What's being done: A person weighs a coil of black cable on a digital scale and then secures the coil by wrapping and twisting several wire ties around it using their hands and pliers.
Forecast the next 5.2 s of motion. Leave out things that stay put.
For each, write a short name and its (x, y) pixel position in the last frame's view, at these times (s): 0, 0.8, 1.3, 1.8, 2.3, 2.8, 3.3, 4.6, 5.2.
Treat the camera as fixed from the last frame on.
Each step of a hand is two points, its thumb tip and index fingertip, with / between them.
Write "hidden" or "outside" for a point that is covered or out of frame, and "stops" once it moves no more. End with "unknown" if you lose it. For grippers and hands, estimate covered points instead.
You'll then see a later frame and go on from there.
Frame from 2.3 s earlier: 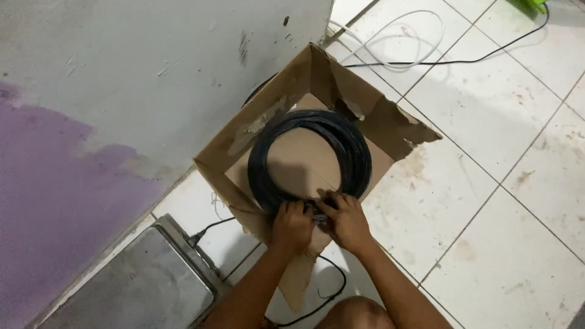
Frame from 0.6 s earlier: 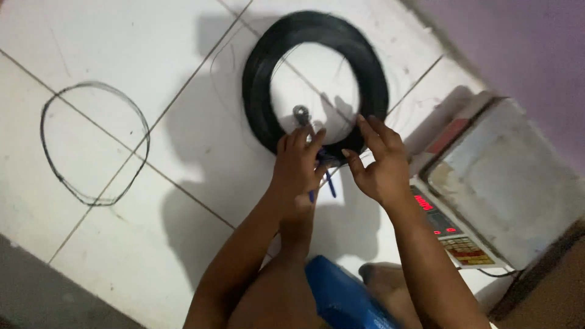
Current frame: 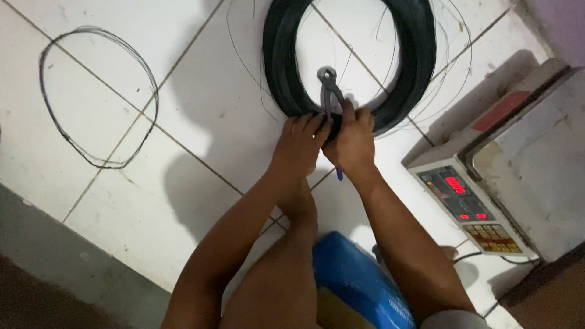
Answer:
blue-handled pliers: (333, 114) (377, 160) (367, 159) (364, 164) stops
left hand: (317, 149)/(329, 124) (333, 122)/(332, 122) (330, 119)/(318, 135) (331, 150)/(341, 121) (304, 96)/(311, 101) (356, 106)/(359, 106) (273, 60)/(270, 71) (315, 135)/(330, 118) (334, 140)/(337, 115)
right hand: (330, 125)/(347, 99) (358, 168)/(385, 161) (347, 169)/(382, 160) (369, 141)/(394, 118) (334, 149)/(338, 140) (333, 144)/(335, 137) (324, 135)/(318, 125) (350, 153)/(353, 131) (356, 129)/(354, 124)

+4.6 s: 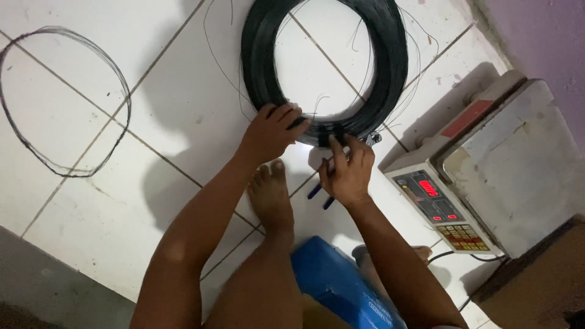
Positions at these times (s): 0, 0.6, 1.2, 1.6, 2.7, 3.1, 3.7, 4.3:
left hand: (293, 141)/(307, 123) (310, 145)/(313, 121) (298, 133)/(299, 126) (304, 151)/(291, 141) (295, 136)/(290, 132) (293, 132)/(294, 129) (316, 129)/(311, 118) (320, 124)/(312, 119)
right hand: (326, 159)/(328, 137) (332, 135)/(330, 130) (347, 136)/(343, 129) (360, 136)/(362, 140) (338, 150)/(340, 136) (347, 149)/(344, 142) (405, 109)/(398, 101) (403, 114)/(403, 105)

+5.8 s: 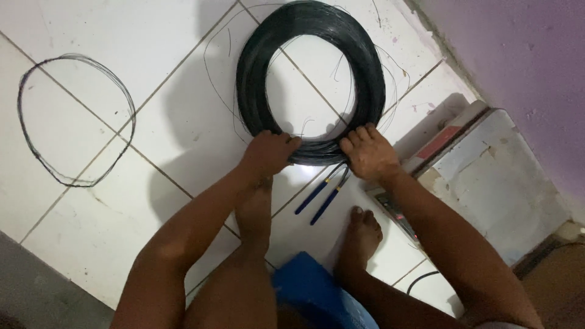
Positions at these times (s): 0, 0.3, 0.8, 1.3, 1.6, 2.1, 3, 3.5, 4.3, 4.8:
thinner bundle of black wire loops: (311, 80) (312, 82) (311, 82) (313, 82) (316, 82) (346, 46) (315, 83) (312, 85) (336, 67) (311, 84)
left hand: (295, 163)/(298, 142) (294, 153)/(296, 145) (297, 155)/(289, 148) (293, 168)/(292, 148) (290, 151)/(278, 149) (297, 143)/(287, 139) (271, 146)/(275, 135) (312, 169)/(311, 158) (305, 95)/(311, 89) (327, 153)/(328, 138)
right hand: (345, 152)/(346, 143) (352, 154)/(345, 138) (324, 162)/(320, 146) (323, 172)/(324, 158) (330, 163)/(336, 164) (369, 136)/(378, 142) (337, 155)/(338, 153) (344, 150)/(346, 144) (353, 138)/(379, 122) (338, 140)/(340, 141)

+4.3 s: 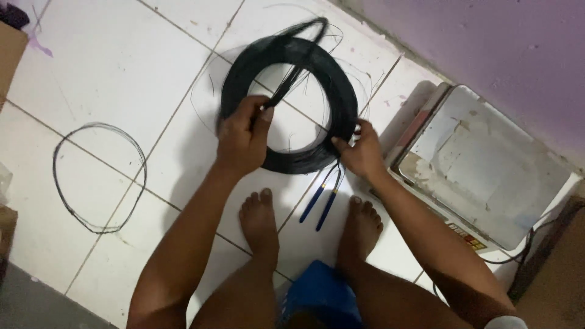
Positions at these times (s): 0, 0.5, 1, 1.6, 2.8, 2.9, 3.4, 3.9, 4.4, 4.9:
thinner bundle of black wire loops: (285, 80) (282, 100) (283, 101) (292, 101) (291, 100) (289, 100) (287, 102) (290, 101) stops
left hand: (265, 108)/(271, 103) (302, 154)/(301, 142) (307, 149)/(304, 153) (320, 166)/(313, 149) (306, 164)/(303, 161) (308, 170)/(307, 164) (298, 172)/(298, 163) (278, 165)/(276, 157) (294, 178)/(289, 160) (278, 163)/(284, 156)
right hand: (332, 138)/(354, 120) (324, 144)/(327, 145) (318, 143)/(337, 140) (327, 148)/(324, 139) (349, 155)/(362, 144) (345, 156)/(364, 130) (313, 161)/(308, 153) (329, 157)/(327, 156) (319, 165)/(322, 164) (318, 165)/(319, 159)

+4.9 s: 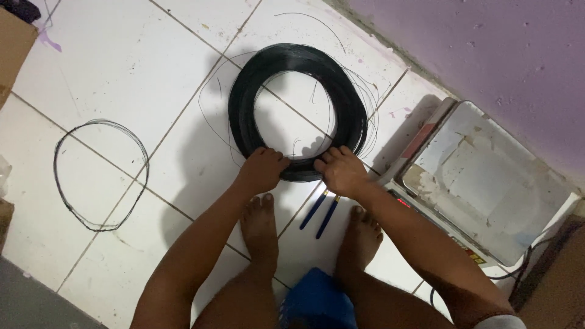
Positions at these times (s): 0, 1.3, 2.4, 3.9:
left hand: (281, 170)/(286, 163) (300, 173)/(296, 164) (285, 162)/(291, 154) (275, 148)/(256, 159)
right hand: (321, 174)/(322, 168) (335, 170)/(325, 163) (324, 159)/(325, 158) (303, 177)/(296, 164)

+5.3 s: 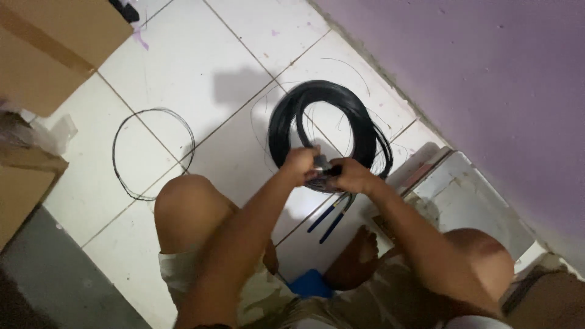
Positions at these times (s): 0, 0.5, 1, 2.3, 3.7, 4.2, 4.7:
thinner bundle of black wire loops: (340, 137) (343, 129) (335, 116) (355, 139) (354, 117) (342, 106) (358, 125)
left hand: (322, 147)/(315, 154) (324, 120)/(321, 129) (327, 103)/(316, 116) (343, 156)/(345, 147) (350, 138)/(345, 149) (336, 131)/(335, 146) (366, 157)/(354, 158)
right hand: (328, 183)/(327, 171) (326, 163)/(334, 163) (315, 177)/(321, 172) (355, 154)/(358, 150) (404, 143)/(412, 160) (414, 148)/(395, 165) (357, 124)/(345, 122)

